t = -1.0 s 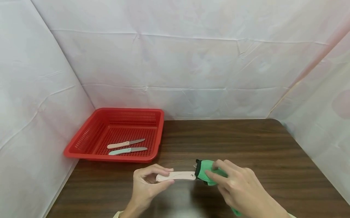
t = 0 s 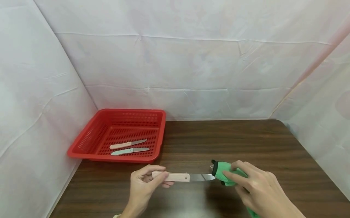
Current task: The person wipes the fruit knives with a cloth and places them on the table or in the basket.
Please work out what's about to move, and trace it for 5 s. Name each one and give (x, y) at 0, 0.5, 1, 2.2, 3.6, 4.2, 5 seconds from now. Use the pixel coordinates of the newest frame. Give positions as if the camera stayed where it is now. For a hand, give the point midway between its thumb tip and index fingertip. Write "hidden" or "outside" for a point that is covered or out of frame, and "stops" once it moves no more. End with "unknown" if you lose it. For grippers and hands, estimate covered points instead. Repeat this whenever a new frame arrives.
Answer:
green cloth with black trim: (226, 173) (227, 168) (218, 162) (219, 174) (215, 174) (216, 173) (206, 171)
left hand: (165, 174) (169, 180) (173, 180) (167, 181) (166, 183) (166, 183) (175, 182)
right hand: (233, 179) (232, 173) (221, 167) (225, 180) (221, 180) (223, 179) (210, 177)

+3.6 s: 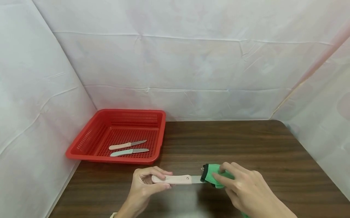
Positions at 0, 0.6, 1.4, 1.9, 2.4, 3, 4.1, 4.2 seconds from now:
pink-handled fruit knife: (184, 180) (183, 180) (187, 180) (188, 179) (185, 179) (190, 180) (171, 164) hidden
green cloth with black trim: (217, 176) (217, 175) (207, 173) (211, 176) (217, 177) (215, 170) (230, 175) hidden
left hand: (166, 185) (166, 185) (176, 184) (172, 184) (166, 184) (174, 184) (152, 168) unknown
right hand: (222, 182) (225, 181) (211, 180) (215, 182) (225, 182) (220, 177) (234, 175) unknown

